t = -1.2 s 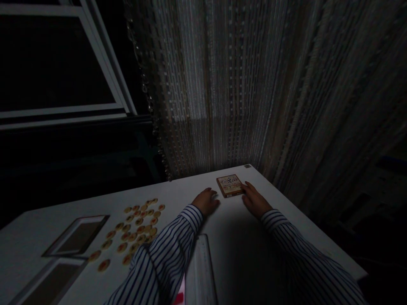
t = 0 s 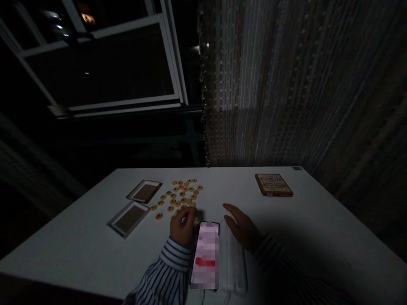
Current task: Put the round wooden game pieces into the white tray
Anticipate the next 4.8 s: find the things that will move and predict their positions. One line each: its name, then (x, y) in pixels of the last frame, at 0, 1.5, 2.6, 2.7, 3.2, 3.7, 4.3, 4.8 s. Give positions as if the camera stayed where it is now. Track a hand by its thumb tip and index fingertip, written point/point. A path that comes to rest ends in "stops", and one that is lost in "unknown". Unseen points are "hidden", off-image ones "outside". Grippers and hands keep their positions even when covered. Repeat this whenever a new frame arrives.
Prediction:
left hand: (193, 210)/(195, 209) (136, 232)/(139, 228) (111, 234)/(110, 228) (111, 234)/(110, 227) (112, 231)/(112, 224) (108, 233)/(107, 227) (109, 232)/(102, 231) (110, 233)/(103, 230)
right hand: (227, 217)/(221, 205) (183, 202)/(182, 202) (140, 203)/(145, 206) (139, 204)/(144, 206) (141, 204)/(147, 207) (138, 205)/(143, 208) (135, 203)/(141, 206) (135, 204)/(136, 206)

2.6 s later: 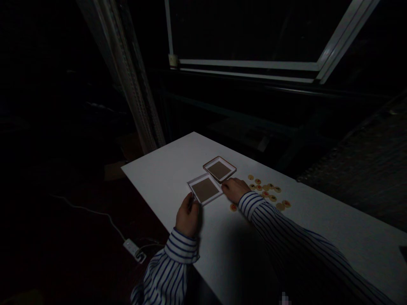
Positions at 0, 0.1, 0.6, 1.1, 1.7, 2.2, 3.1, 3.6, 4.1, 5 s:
white square tray with brown bottom: (205, 189) (205, 188) (204, 188) (203, 188) (204, 185) (204, 184) (209, 182) (215, 183) (225, 184) (241, 186)
left hand: (196, 201)/(194, 192) (197, 201)/(195, 192) (198, 199)/(196, 190) (195, 199)/(193, 191) (196, 199)/(188, 191) (196, 200)/(189, 191) (199, 196)/(193, 188) (204, 195)/(199, 188) (213, 195)/(209, 187) (230, 198)/(227, 188)
right hand: (223, 186)/(223, 189) (222, 185)/(222, 188) (222, 186)/(223, 190) (221, 186)/(221, 190) (221, 184)/(221, 188) (223, 186)/(220, 186) (230, 189)/(225, 183) (237, 191)/(234, 187) (248, 195)/(244, 189) (266, 205)/(264, 194)

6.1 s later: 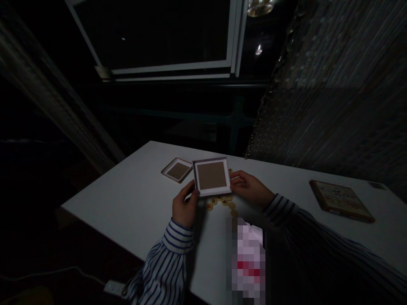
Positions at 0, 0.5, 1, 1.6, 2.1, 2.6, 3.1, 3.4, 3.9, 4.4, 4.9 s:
white square tray with brown bottom: (212, 176) (221, 176) (229, 177) (237, 179) (245, 181) (255, 179) (261, 182) (262, 186) (264, 189) (264, 193) (265, 196)
left hand: (198, 190)/(194, 181) (207, 189)/(205, 179) (214, 189)/(212, 180) (221, 191)/(221, 182) (229, 193)/(228, 182) (240, 190)/(237, 180) (245, 192)/(242, 183) (246, 196)/(247, 188) (246, 200)/(247, 192) (246, 203)/(248, 194) (248, 203)/(251, 196)
right hand: (231, 188)/(230, 179) (240, 189)/(239, 179) (249, 191)/(247, 181) (258, 194)/(255, 184) (267, 196)/(263, 187) (279, 197)/(275, 187) (285, 200)/(281, 190) (286, 203)/(282, 193) (285, 208)/(282, 200) (285, 210)/(281, 202) (286, 211)/(281, 204)

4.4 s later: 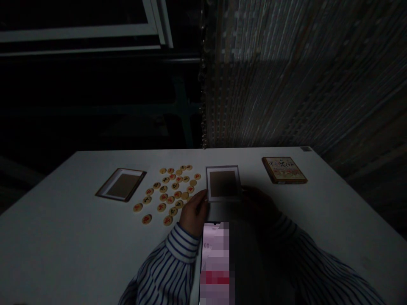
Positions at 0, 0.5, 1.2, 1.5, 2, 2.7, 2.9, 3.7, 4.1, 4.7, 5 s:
left hand: (206, 202)/(208, 191) (208, 202)/(211, 192) (209, 205)/(214, 196) (209, 205)/(216, 197) (209, 205)/(215, 197) (210, 206)/(216, 198) (210, 206)/(215, 198) (210, 206)/(215, 198) (201, 198)/(202, 189) (161, 194)/(160, 187) (172, 200)/(172, 193)
right hand: (243, 197)/(240, 188) (245, 197)/(240, 190) (244, 198)/(240, 193) (244, 198)/(241, 193) (243, 200)/(241, 193) (244, 200)/(241, 193) (244, 199)/(242, 194) (245, 198)/(243, 193) (249, 194)/(247, 190) (244, 190)/(242, 187) (230, 190)/(227, 188)

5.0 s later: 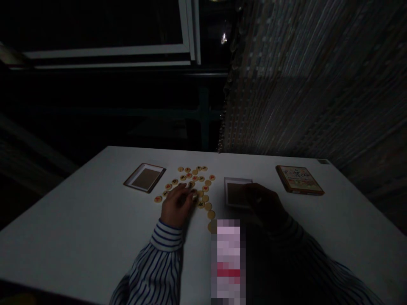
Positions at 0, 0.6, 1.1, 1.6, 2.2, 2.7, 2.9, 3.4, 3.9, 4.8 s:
round wooden game piece: hidden hidden (201, 204) (201, 204) (201, 200) (203, 197) (207, 195) (221, 188) (228, 191) (230, 190)
left hand: (192, 195)/(191, 189) (201, 209)/(201, 198) (202, 210)/(201, 201) (202, 210)/(202, 201) (202, 204)/(201, 194) (204, 201)/(203, 193) (208, 200)/(207, 190) (222, 192)/(222, 184) (228, 196)/(229, 191) (231, 198)/(228, 187)
right hand: (246, 191)/(242, 190) (217, 201)/(214, 200) (216, 205)/(213, 204) (215, 205)/(212, 203) (216, 205)/(213, 202) (220, 199)/(217, 196) (226, 195)/(223, 193) (238, 188)/(236, 187) (236, 191)/(234, 190) (234, 190)/(233, 188)

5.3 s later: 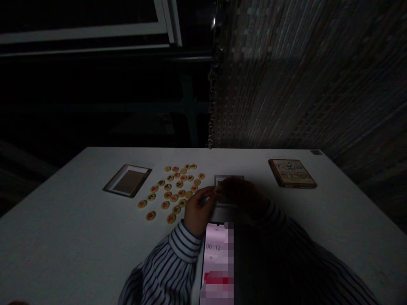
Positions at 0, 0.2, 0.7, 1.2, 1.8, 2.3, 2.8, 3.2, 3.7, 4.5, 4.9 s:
round wooden game piece: (218, 191) (218, 191) (218, 190) (218, 190) (218, 190) (218, 190) (218, 189) (219, 191) (221, 193) (251, 187) (250, 191)
left hand: (216, 196)/(215, 189) (216, 196)/(216, 189) (216, 195)/(216, 187) (215, 194)/(216, 187) (214, 194)/(215, 188) (214, 194)/(217, 188) (215, 193)/(215, 187) (217, 193)/(216, 189) (215, 195)/(217, 190) (222, 209)/(223, 199) (220, 207)/(220, 194)
right hand: (222, 191)/(220, 186) (222, 191)/(220, 185) (221, 190)/(219, 187) (221, 190)/(219, 188) (220, 189)/(218, 186) (220, 192)/(217, 188) (222, 191)/(215, 188) (221, 197)/(214, 191) (228, 197)/(225, 192) (249, 192)/(242, 185) (247, 196)/(243, 189)

